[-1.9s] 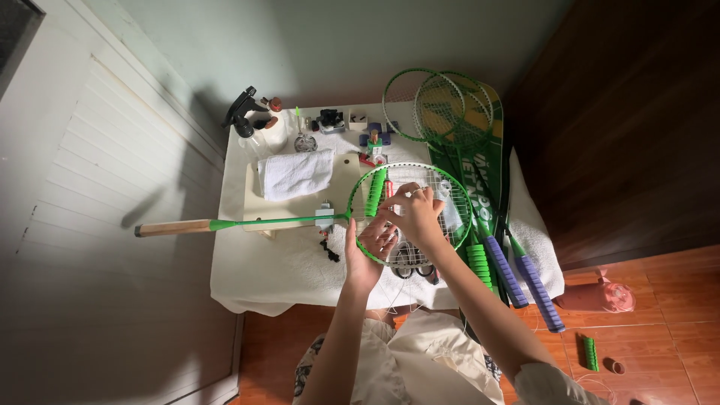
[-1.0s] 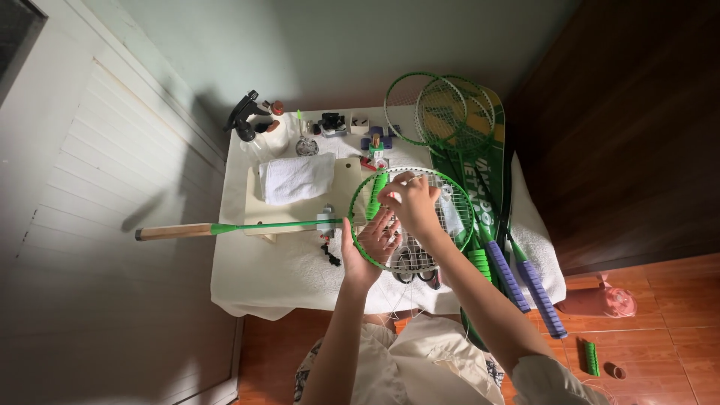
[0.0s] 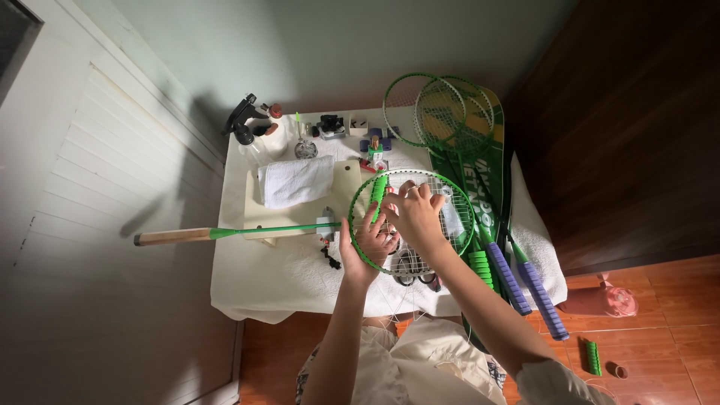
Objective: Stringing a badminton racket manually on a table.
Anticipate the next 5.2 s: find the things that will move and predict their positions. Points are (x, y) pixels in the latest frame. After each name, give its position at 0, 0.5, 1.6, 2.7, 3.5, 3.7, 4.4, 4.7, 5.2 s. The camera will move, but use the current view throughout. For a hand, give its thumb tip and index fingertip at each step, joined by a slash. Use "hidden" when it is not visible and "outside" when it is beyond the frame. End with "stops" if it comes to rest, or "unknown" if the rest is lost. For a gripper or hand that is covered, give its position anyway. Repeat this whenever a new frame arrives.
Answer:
white racket string: (386, 201) (378, 192) (384, 193) (385, 192) (378, 187) (377, 186) (416, 131) (421, 113) (404, 178)
left hand: (341, 219)/(375, 204) (336, 216)/(381, 204) (334, 216)/(379, 199) (336, 213)/(386, 203) (338, 214)/(386, 203) (338, 214)/(386, 204) (338, 221)/(381, 205) (354, 233)/(374, 215) (372, 204)/(394, 187)
right hand: (384, 210)/(386, 204) (377, 197)/(379, 191) (382, 202)/(381, 196) (383, 197)/(387, 196) (374, 187)/(390, 197) (372, 188)/(382, 191) (423, 111)/(425, 111) (432, 102)/(428, 100) (406, 181)/(410, 179)

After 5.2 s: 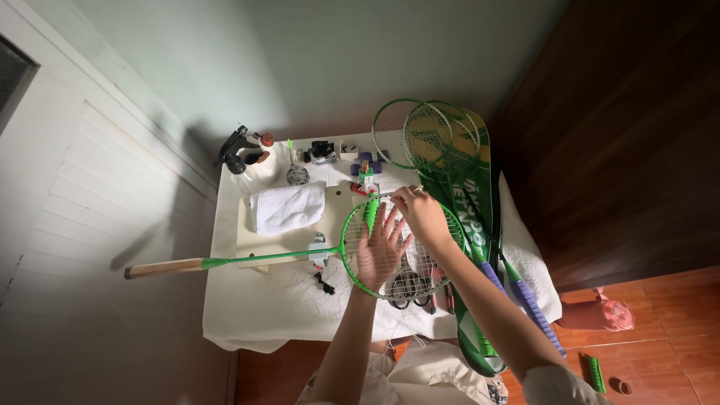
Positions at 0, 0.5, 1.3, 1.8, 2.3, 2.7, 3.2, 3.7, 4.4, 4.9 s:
white racket string: (394, 197) (392, 200) (391, 201) (388, 201) (387, 190) (420, 154) (475, 110) (388, 180) (493, 126) (408, 157)
left hand: (364, 224)/(385, 206) (361, 219)/(386, 199) (357, 217)/(383, 199) (354, 218)/(385, 200) (354, 218)/(387, 201) (355, 226)/(387, 212) (343, 281)/(360, 290) (338, 217)/(333, 223) (348, 221)/(341, 236) (349, 221)/(342, 238)
right hand: (396, 200)/(400, 197) (392, 209)/(398, 205) (392, 209)/(396, 207) (389, 203)/(396, 203) (385, 192)/(395, 190) (427, 143)/(427, 152) (495, 92)/(493, 100) (386, 179)/(385, 178) (551, 110)/(557, 103) (412, 151)/(403, 152)

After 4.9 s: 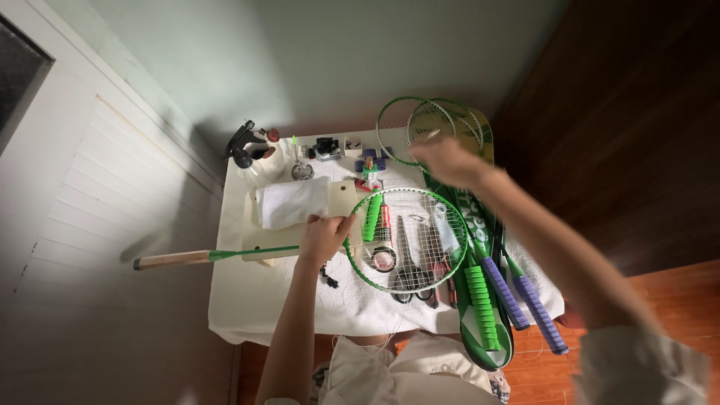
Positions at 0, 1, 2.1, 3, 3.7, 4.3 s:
white racket string: (414, 155) (493, 116) (521, 123) (389, 163) (423, 178) (420, 157)
right hand: (418, 149)/(409, 150) (504, 112)/(496, 106) (530, 115)/(525, 112) (384, 169)/(382, 177) (426, 173)/(428, 183) (426, 147)/(420, 156)

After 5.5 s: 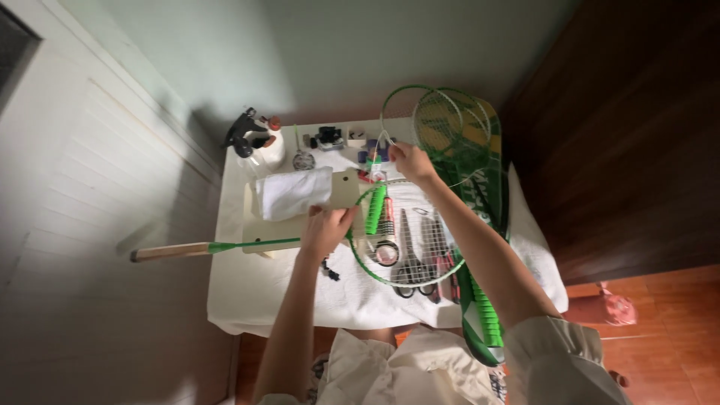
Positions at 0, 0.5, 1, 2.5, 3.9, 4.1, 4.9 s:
white racket string: (388, 144) (396, 146) (398, 148) (403, 149) (426, 153) (419, 157) (417, 181)
left hand: (355, 212)/(348, 221) (393, 260)/(399, 252) (393, 264)/(404, 259) (386, 227)/(401, 219) (355, 213)/(352, 211) (356, 211)/(350, 199) (398, 235)/(400, 239)
right hand: (394, 151)/(393, 157) (398, 146)/(396, 160) (401, 147)/(398, 160) (401, 148)/(399, 161) (419, 159)/(423, 153) (435, 170)/(428, 161) (411, 236)/(406, 224)

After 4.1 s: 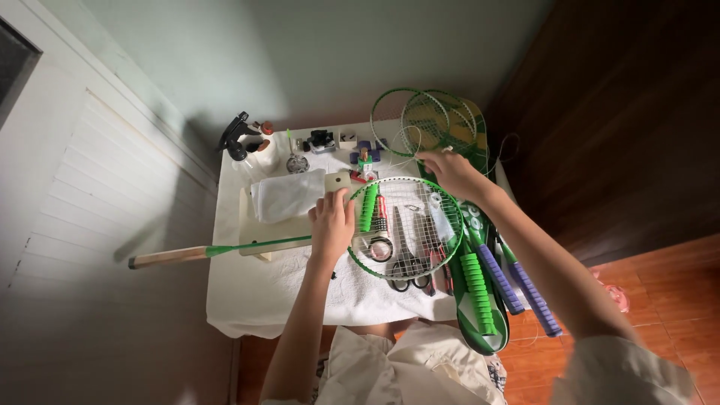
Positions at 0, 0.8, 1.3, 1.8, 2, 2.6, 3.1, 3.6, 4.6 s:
white racket string: (412, 150) (410, 170) (398, 156) stops
left hand: (353, 203)/(346, 192) (395, 222)/(396, 226) (361, 278)/(369, 291) (377, 252)/(389, 246) (380, 225)/(390, 214) (359, 203)/(385, 188) (356, 203)/(383, 188) stops
right hand: (427, 162)/(421, 153) (407, 222)/(401, 211) (385, 179)/(381, 180) (386, 172)/(381, 177) (384, 174)/(382, 181) (381, 179)/(380, 181) (382, 180)/(379, 180) (380, 181)/(378, 182) (378, 194)/(370, 183)

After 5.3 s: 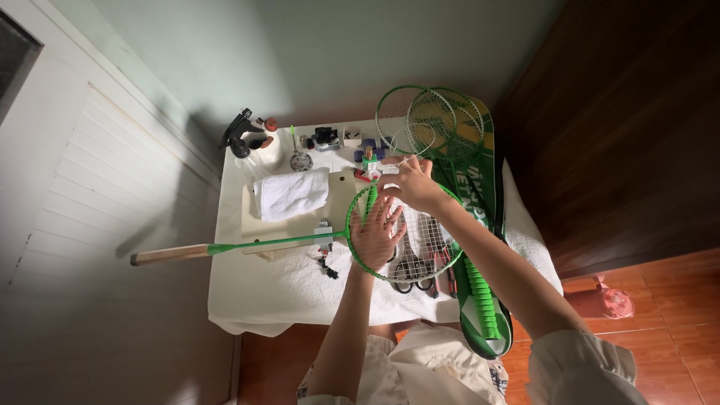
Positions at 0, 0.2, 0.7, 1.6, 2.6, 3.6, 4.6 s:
white racket string: (403, 152) (401, 152) (404, 153) (404, 159) (403, 160) (402, 161) (397, 182)
left hand: (353, 212)/(383, 195) (352, 213)/(378, 194) (351, 218)/(380, 198) (346, 224)/(382, 204) (343, 224)/(381, 208) (342, 227)/(381, 211) (340, 229)/(379, 219)
right hand: (385, 195)/(382, 192) (381, 193)/(383, 189) (383, 196)/(387, 191) (382, 205)/(384, 198) (377, 211)/(378, 210) (381, 213)/(387, 204) (381, 220)/(377, 221)

